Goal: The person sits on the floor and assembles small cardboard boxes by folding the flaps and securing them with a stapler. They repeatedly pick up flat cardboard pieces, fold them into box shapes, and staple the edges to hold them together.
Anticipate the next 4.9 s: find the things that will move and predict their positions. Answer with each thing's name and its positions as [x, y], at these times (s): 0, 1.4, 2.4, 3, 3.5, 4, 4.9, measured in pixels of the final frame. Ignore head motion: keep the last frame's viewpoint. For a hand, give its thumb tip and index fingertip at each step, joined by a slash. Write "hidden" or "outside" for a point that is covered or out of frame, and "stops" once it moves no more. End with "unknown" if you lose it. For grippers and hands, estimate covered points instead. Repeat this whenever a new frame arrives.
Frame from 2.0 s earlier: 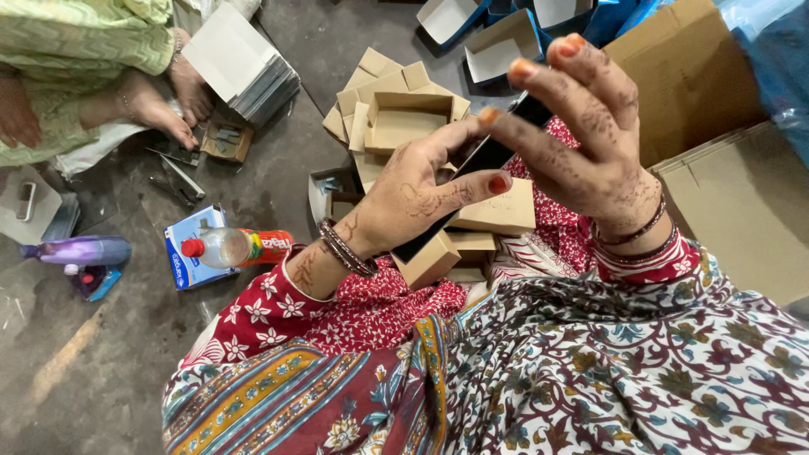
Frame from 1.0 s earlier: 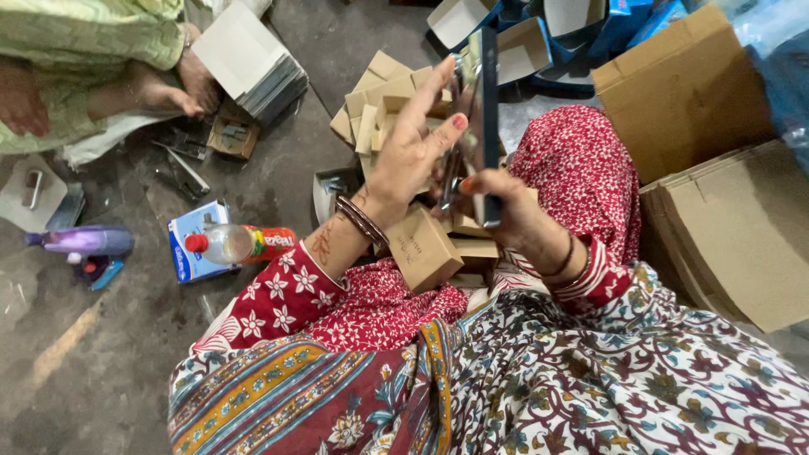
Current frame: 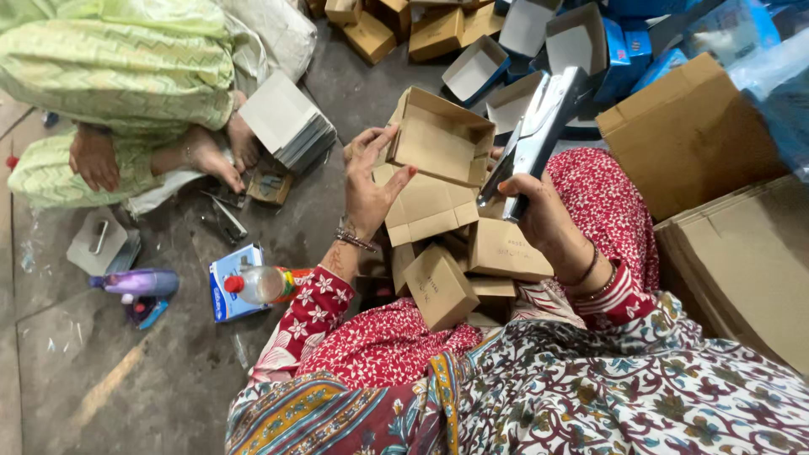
black and chrome plier stapler: [533, 136] [549, 273] [526, 304] [527, 306] [525, 309] [539, 306] [559, 284]
small brown cardboard box: [440, 136] [501, 232] [488, 227] [490, 237] [489, 238] [484, 215] [474, 209]
left hand: [415, 171]/[394, 130] [488, 282]/[504, 225] [493, 273]/[508, 213] [499, 290]/[516, 227] [499, 292]/[517, 228] [494, 269]/[505, 222] [489, 267]/[498, 220]
right hand: [510, 187]/[491, 154] [565, 348]/[527, 299] [533, 370]/[503, 329] [520, 363]/[514, 347] [516, 364]/[513, 345] [553, 381]/[498, 338] [564, 353]/[531, 298]

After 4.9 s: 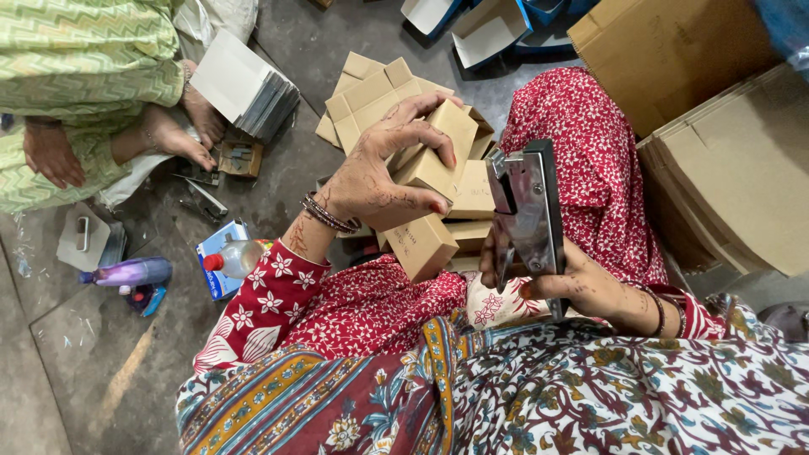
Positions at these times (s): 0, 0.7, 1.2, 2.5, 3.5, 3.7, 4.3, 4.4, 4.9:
black and chrome plier stapler: [528, 221] [495, 242] [503, 248] [580, 149] [408, 101] [402, 100] [381, 131] [374, 138] [396, 91]
small brown cardboard box: [432, 154] [438, 165] [440, 180] [445, 225] [512, 258] stops
creased brown cardboard box blank: [377, 109] [377, 109] [377, 109] [377, 109] [366, 120] [373, 125] [371, 119] [351, 145] [312, 106]
left hand: [445, 216]/[448, 163] [442, 221]/[448, 167] [442, 239]/[454, 186] [420, 169]/[423, 132] [343, 141]/[316, 117] [357, 152]/[327, 124] [378, 171]/[332, 127] [386, 168]/[344, 125] [292, 138]/[290, 127]
right hand: [537, 291]/[502, 240] [517, 309]/[485, 265] [518, 309]/[483, 264] [544, 223]/[533, 154] [423, 143]/[415, 115] [421, 143]/[411, 116] [407, 166]/[408, 154] [401, 176]/[401, 167] [424, 129]/[429, 100]

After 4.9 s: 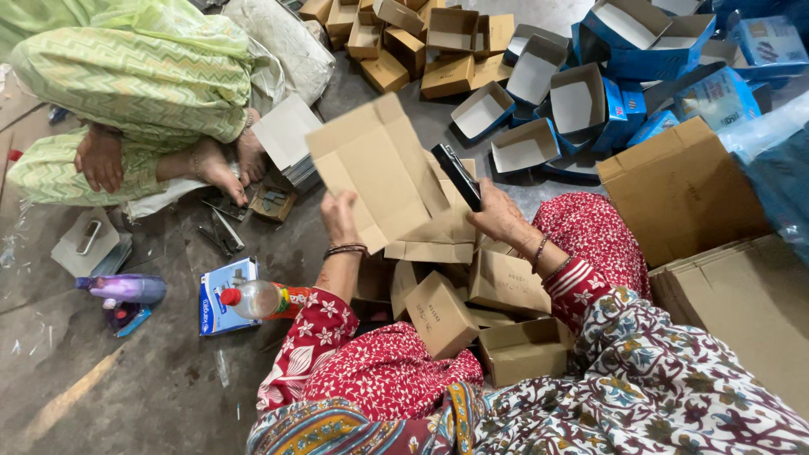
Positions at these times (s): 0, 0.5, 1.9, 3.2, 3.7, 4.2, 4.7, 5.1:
black and chrome plier stapler: [458, 178] hidden [463, 185] [571, 240] [572, 268] [544, 285] [535, 315] [529, 311]
creased brown cardboard box blank: [377, 171] [434, 179] [507, 246] [465, 232] [503, 243] [518, 251] [511, 249] [507, 243]
left hand: [350, 193]/[350, 183] [391, 169]/[397, 161] [484, 213]/[499, 163] [447, 241]/[455, 188] [493, 264]/[497, 208] [500, 308]/[511, 241] [498, 301]/[508, 239] [497, 297]/[507, 232]
right hand: [471, 214]/[479, 192] [507, 154]/[476, 154] [503, 198]/[517, 183] [602, 292]/[531, 259] [584, 330]/[527, 299] [535, 345]/[522, 328] [546, 385]/[511, 338] [516, 372]/[498, 349]

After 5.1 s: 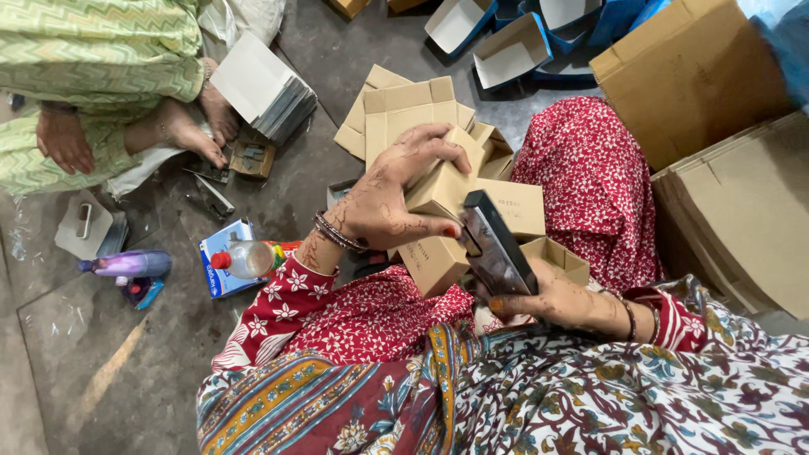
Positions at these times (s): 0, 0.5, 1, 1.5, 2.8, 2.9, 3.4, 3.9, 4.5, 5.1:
black and chrome plier stapler: [497, 246] [444, 146] [431, 128] [431, 128] [431, 128] [431, 128] [431, 128] [447, 147] [537, 191] [521, 222]
creased brown cardboard box blank: [442, 179] [355, 96] [458, 170] [451, 228] [432, 210] [432, 215] [392, 181] [354, 184] [414, 170] [462, 195]
left hand: [456, 238]/[458, 163] [386, 148]/[290, 70] [415, 171]/[426, 119] [448, 199]/[480, 155] [432, 157]/[431, 105] [443, 167]/[437, 110] [356, 138]/[400, 109] [339, 144]/[369, 104] [409, 205]/[420, 135] [451, 265]/[466, 190]
right hand: [493, 308]/[477, 287] [450, 149]/[459, 124] [522, 126]/[508, 111] [499, 165]/[466, 157] [465, 170]/[471, 156] [469, 162]/[479, 153] [437, 106]/[433, 80] [455, 177]/[457, 126] [590, 235]/[496, 207] [538, 285]/[504, 260]

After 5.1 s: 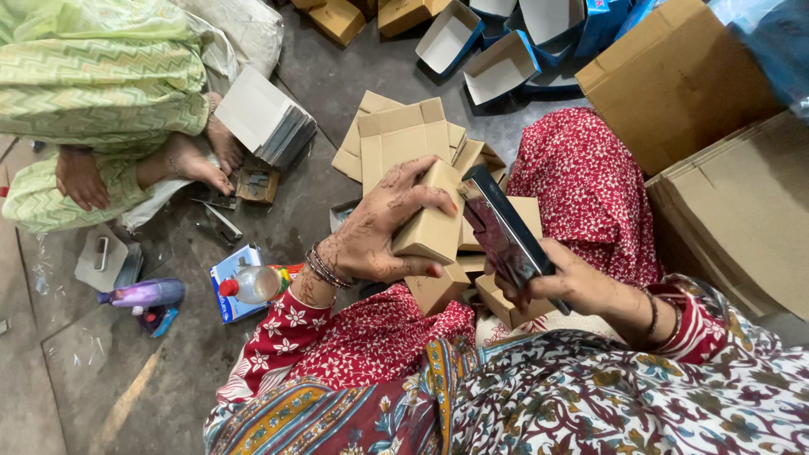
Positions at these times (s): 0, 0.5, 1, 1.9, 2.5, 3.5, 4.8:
black and chrome plier stapler: [508, 234] [497, 268] [539, 202] [431, 130] [346, 162] [346, 162] [425, 165]
creased brown cardboard box blank: [430, 215] [419, 213] [417, 235] [487, 201] stops
creased brown cardboard box blank: [403, 136] [403, 136] [403, 136] [314, 98] [413, 132] [422, 215] [346, 206]
left hand: [439, 280]/[448, 207] [441, 269]/[449, 200] [439, 227]/[451, 175] [292, 160]/[293, 129] [440, 228]/[437, 188] [400, 157]/[397, 136] [343, 199]/[351, 150]
right hand: [530, 294]/[496, 271] [526, 328]/[497, 278] [546, 269]/[511, 223] [467, 168]/[458, 108] [460, 93]/[460, 47] [423, 191]/[439, 137] [434, 191]/[441, 152]

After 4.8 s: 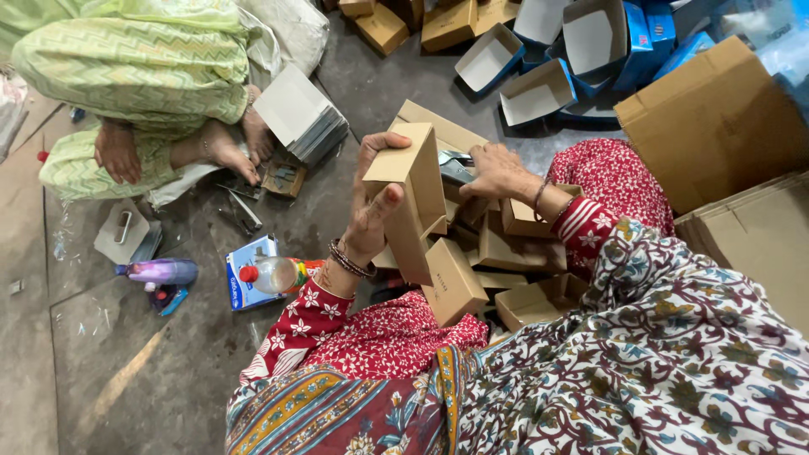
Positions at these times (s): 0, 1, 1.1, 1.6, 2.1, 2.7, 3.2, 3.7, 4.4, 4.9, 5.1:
black and chrome plier stapler: [459, 167] [551, 224] [546, 227] [517, 238] [516, 270] [498, 217] [476, 152] stops
creased brown cardboard box blank: [407, 196] [466, 200] [468, 203] [463, 215] [468, 207] [411, 129] [480, 191] [490, 235] [460, 219] [457, 226] [436, 213]
left hand: [396, 190]/[403, 143] [480, 260]/[474, 185] [481, 262]/[477, 189] [479, 270]/[478, 202] [479, 265]/[483, 199] [414, 198]/[329, 117] [439, 221]/[440, 141] [449, 222]/[493, 189] [441, 188]/[442, 142] [425, 176]/[459, 166] [392, 160]/[438, 145]
right hand: [464, 194]/[474, 157] [560, 293]/[508, 255] [555, 294]/[508, 264] [514, 298]/[499, 275] [509, 332]/[498, 309] [469, 183]/[466, 147] [520, 151]/[509, 137] [532, 197]/[494, 188] [497, 207]/[480, 175] [472, 169]/[469, 151] [456, 149]/[454, 123]

